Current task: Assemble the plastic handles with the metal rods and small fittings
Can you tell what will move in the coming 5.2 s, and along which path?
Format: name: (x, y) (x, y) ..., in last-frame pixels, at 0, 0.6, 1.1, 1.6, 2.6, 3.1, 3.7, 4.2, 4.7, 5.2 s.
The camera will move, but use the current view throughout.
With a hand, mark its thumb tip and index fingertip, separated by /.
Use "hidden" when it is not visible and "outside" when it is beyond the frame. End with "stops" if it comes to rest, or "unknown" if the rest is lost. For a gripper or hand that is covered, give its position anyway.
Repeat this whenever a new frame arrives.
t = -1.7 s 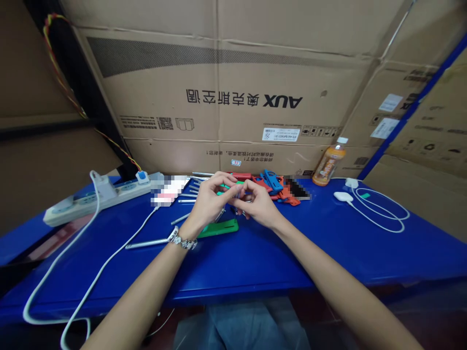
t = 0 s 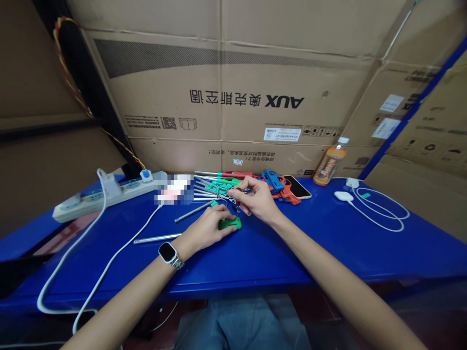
green lighter with metal rod: (225, 225) (212, 227) (224, 220) (236, 174) (231, 175) stops
small screwdriver: (238, 200) (263, 218) (263, 223) stops
red plastic handle half: hidden hidden hidden hidden (260, 191) (263, 186) (269, 171) (235, 219) (227, 231) (227, 231)
left hand: (239, 227)/(239, 223) (225, 234)/(222, 221) (233, 226)/(232, 217) (233, 176)/(236, 169) (235, 180)/(235, 181) (256, 192)/(257, 192) (260, 182)/(263, 169) (221, 226)/(222, 226) (208, 207)/(208, 210) (206, 197)/(208, 199)
right hand: (230, 190)/(244, 192) (250, 201)/(253, 204) (251, 205)/(251, 201) (248, 182)/(247, 176) (258, 180)/(257, 179) (266, 191)/(269, 189) (284, 180)/(281, 188) (255, 217)/(258, 226) (247, 213)/(253, 218) (225, 206)/(235, 210)

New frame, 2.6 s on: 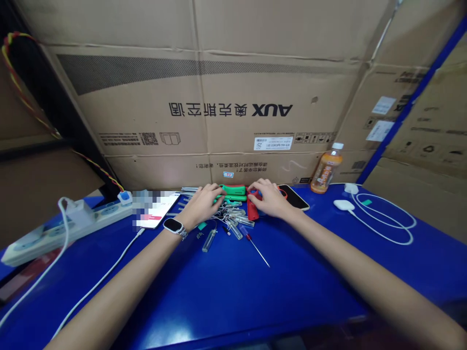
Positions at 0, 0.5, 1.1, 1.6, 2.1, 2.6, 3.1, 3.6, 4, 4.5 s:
red plastic handle half: (252, 207) (255, 202) (260, 186) (223, 246) (215, 261) stops
metal rod tube: hidden hidden hidden hidden hidden hidden hidden hidden (201, 218) (198, 230)
clear gas reservoir: hidden hidden hidden (210, 239) (210, 239) (210, 239) (208, 239) (227, 229) (229, 235) (232, 238)
left hand: (224, 197)/(225, 197) (248, 209)/(250, 208) (252, 198)/(254, 184) (205, 259)/(208, 257) (193, 233)/(193, 236) (192, 220)/(194, 221) (197, 211)/(202, 202) (197, 209)/(205, 198) (204, 223)/(210, 213) (205, 236)/(206, 228)
right hand: (250, 195)/(249, 193) (259, 206)/(262, 204) (277, 196)/(275, 204) (247, 241)/(251, 251) (238, 237)/(245, 242) (212, 230)/(225, 232) (218, 222)/(223, 218) (218, 213)/(219, 213) (221, 226)/(225, 218) (222, 239)/(227, 225)

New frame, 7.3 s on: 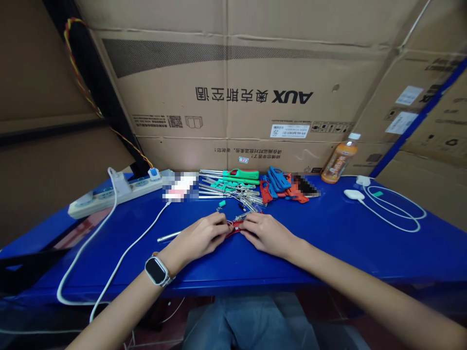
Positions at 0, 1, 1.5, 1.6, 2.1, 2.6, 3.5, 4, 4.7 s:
metal rod tube: (177, 235) (174, 235) (176, 232) (176, 233) (177, 233) (195, 228) (221, 221) hidden hidden
clear gas reservoir: (240, 219) (238, 218) (239, 217) (239, 217) (244, 215) (245, 212) (244, 222) (248, 221) (250, 221)
left hand: (229, 233)/(228, 239) (226, 231)/(227, 237) (228, 230)/(234, 235) (228, 231)/(234, 235) (231, 236)/(233, 237) (232, 217)/(232, 211) (233, 230)/(235, 221) (231, 222)/(234, 224) (233, 222)/(236, 224)
right hand: (242, 232)/(239, 232) (241, 231)/(239, 233) (241, 230)/(238, 233) (241, 230)/(239, 233) (241, 218)/(239, 216) (238, 211)/(238, 213) (246, 223)/(239, 220) (246, 222)/(243, 222) (245, 224)/(243, 222)

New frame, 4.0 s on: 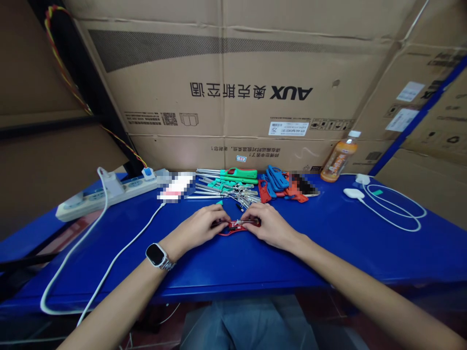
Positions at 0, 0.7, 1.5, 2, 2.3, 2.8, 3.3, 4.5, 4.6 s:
left hand: (229, 223)/(232, 226) (230, 224)/(233, 225) (224, 221)/(228, 225) (224, 223)/(227, 227) (220, 226)/(226, 229) (220, 228)/(221, 231) (220, 227)/(222, 231) (212, 229)/(217, 223) (212, 227)/(217, 224)
right hand: (244, 224)/(241, 223) (243, 225)/(241, 224) (233, 222)/(231, 222) (233, 222)/(231, 226) (234, 224)/(231, 226) (234, 222)/(232, 225) (233, 223)/(231, 226) (236, 221)/(235, 224) (236, 221)/(236, 224)

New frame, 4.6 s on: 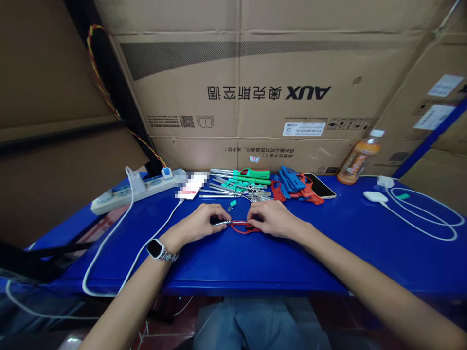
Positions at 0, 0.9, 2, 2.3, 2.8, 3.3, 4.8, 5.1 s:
red plastic handle half: (243, 228) (245, 228) (253, 225) stops
red plastic handle half: (277, 191) (277, 191) (286, 186) (268, 195) (270, 194) (276, 192) stops
left hand: (227, 225)/(232, 222) (233, 225)/(233, 227) (266, 190)/(258, 200) (249, 171)/(247, 187) (241, 192)/(236, 200) (232, 187)/(234, 191) (250, 194)/(246, 197) (249, 190)/(245, 193)
right hand: (250, 221)/(249, 223) (250, 220)/(249, 222) (285, 195)/(290, 200) (275, 211)/(278, 214) (277, 199)/(280, 206) (260, 191)/(265, 196) (251, 203)/(247, 191) (252, 198)/(248, 196)

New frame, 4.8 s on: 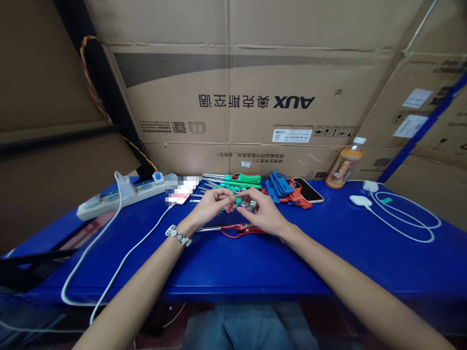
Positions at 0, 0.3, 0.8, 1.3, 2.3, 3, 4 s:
metal rod tube: (206, 229) (206, 229) (206, 229) (196, 229) (177, 228) hidden hidden
small green trigger fitting: (238, 200) (238, 198) (236, 208) (232, 230) (235, 229) (233, 228) (238, 228)
left hand: (238, 199)/(235, 201) (237, 195)/(235, 197) (232, 206)/(236, 206) (229, 226)/(233, 228) (233, 226)/(234, 228) (229, 225)/(232, 227) (233, 228)/(231, 228)
right hand: (239, 208)/(236, 196) (241, 202)/(237, 201) (240, 207)/(242, 216) (244, 227)/(245, 227) (243, 227)/(246, 229) (242, 227)/(246, 230) (236, 231)/(237, 229)

